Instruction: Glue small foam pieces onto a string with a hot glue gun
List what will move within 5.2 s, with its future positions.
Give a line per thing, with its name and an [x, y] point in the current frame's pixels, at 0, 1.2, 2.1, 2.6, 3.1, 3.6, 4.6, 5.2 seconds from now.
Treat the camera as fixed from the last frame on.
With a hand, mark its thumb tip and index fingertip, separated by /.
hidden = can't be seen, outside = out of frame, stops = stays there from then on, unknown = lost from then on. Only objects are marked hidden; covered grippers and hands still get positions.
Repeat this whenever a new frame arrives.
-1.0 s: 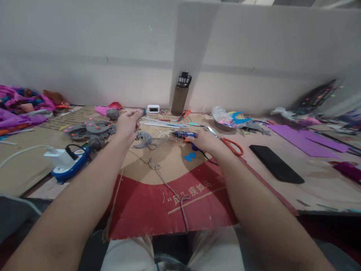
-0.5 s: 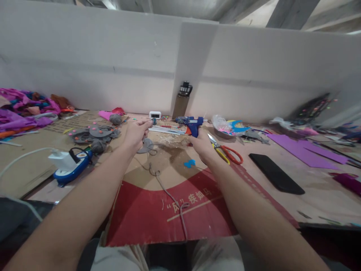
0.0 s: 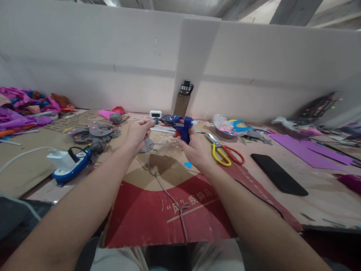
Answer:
small blue foam piece wound with grey string: [156, 120] [158, 121] [158, 122] [171, 131] [174, 132] [176, 134] stops
left hand: [156, 121]/[155, 123] [159, 122]/[156, 124] [157, 122]/[156, 123] [169, 131]/[171, 131] [176, 132]/[176, 129] [178, 133]/[179, 131] [177, 134]/[178, 134] [176, 134]/[176, 136]

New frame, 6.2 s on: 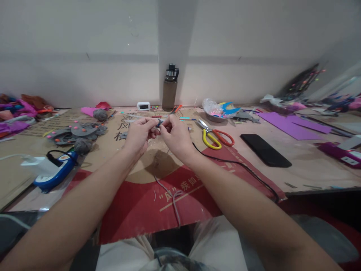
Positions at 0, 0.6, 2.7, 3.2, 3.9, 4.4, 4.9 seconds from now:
blue hot glue gun: hidden hidden [178, 128] [166, 112] [165, 115] stops
small blue foam piece wound with grey string: [160, 123] [162, 122] [145, 117] [141, 116] [144, 118] stops
left hand: [159, 121]/[158, 123] [161, 121]/[159, 123] [144, 115]/[143, 119] [139, 116]/[137, 119] [142, 117]/[141, 119] stops
right hand: [162, 126]/[163, 129] [160, 123]/[166, 122] [179, 134]/[179, 133] [166, 126]/[166, 116] stops

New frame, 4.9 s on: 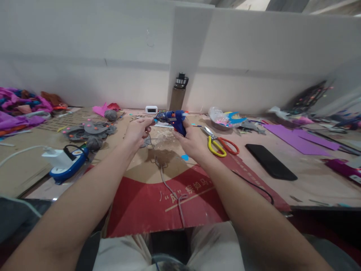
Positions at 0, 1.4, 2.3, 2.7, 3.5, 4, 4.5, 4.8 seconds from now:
blue hot glue gun: [175, 119] [185, 135] hidden hidden hidden hidden hidden hidden
small blue foam piece wound with grey string: [155, 120] [155, 117] [167, 123] [168, 125] [171, 129] [170, 134] [170, 136] [166, 130]
left hand: [153, 119]/[153, 122] [154, 117]/[153, 119] [165, 121]/[165, 124] [167, 122]/[166, 126] [172, 126]/[171, 130] [165, 121]/[168, 133] [169, 137]/[168, 138] [163, 130]/[164, 132]
right hand: [175, 131]/[175, 118] [189, 132]/[193, 134] [171, 122]/[171, 128] [172, 123]/[174, 127] [175, 127]/[175, 131] [174, 131]/[175, 135] [172, 135]/[171, 138] [172, 133]/[170, 129]

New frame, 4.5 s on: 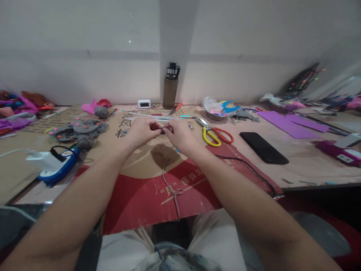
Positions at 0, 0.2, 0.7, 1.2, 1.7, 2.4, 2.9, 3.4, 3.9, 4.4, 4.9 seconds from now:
blue hot glue gun: hidden hidden [181, 130] [181, 130] [181, 130] [181, 111] [169, 108] [168, 110] [168, 111] [168, 112] hidden
small blue foam piece wound with grey string: [162, 130] [158, 124] [137, 108] [113, 102] [87, 95] [140, 107] [142, 109] stops
left hand: [162, 131]/[161, 132] [155, 124]/[156, 126] [138, 109]/[137, 110] unknown
right hand: [165, 129]/[164, 132] [164, 127]/[163, 123] [151, 142]/[148, 146] [155, 141]/[149, 143] [157, 148]/[156, 153] [180, 125]/[180, 121] [168, 123]/[166, 116] [168, 125]/[165, 114] [169, 125]/[165, 114] [168, 126]/[166, 118] unknown

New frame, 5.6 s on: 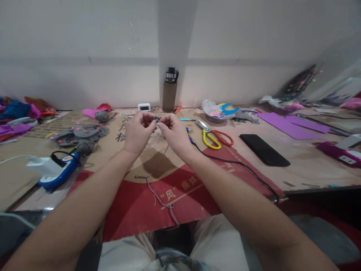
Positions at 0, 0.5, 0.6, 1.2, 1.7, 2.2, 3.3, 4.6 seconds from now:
small blue foam piece wound with grey string: [157, 120] [157, 119] [157, 120] [158, 121] [163, 123] [163, 129] [161, 130] [134, 110]
left hand: [156, 122]/[155, 118] [157, 120]/[157, 120] [156, 120]/[156, 121] [158, 123]/[158, 123] [162, 125]/[164, 123] [164, 128]/[165, 128] [162, 131]/[161, 132] [135, 112]/[133, 113]
right hand: [159, 123]/[162, 123] [159, 122]/[160, 125] [160, 121]/[160, 125] [161, 121]/[163, 126] [166, 121]/[166, 125] [166, 128]/[166, 129] [164, 128]/[164, 128] [180, 139]/[182, 136]

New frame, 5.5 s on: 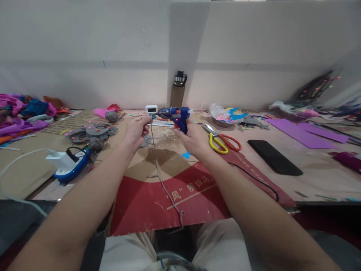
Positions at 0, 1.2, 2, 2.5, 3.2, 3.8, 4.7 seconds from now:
blue hot glue gun: [178, 115] [176, 118] [180, 134] hidden hidden hidden hidden
small blue foam piece wound with grey string: [153, 117] [154, 117] [155, 116] [166, 121] [166, 122] [168, 123] [170, 131]
left hand: [152, 118]/[150, 120] [154, 119]/[150, 122] [154, 118]/[155, 117] [164, 121]/[165, 120] [165, 123]/[166, 124] [169, 124]/[168, 125] [167, 132]/[172, 131]
right hand: [176, 128]/[175, 123] [175, 130]/[173, 121] [184, 129]/[189, 130] [169, 123]/[171, 124] [169, 122]/[170, 128] [172, 122]/[172, 124] [173, 130]/[171, 131]

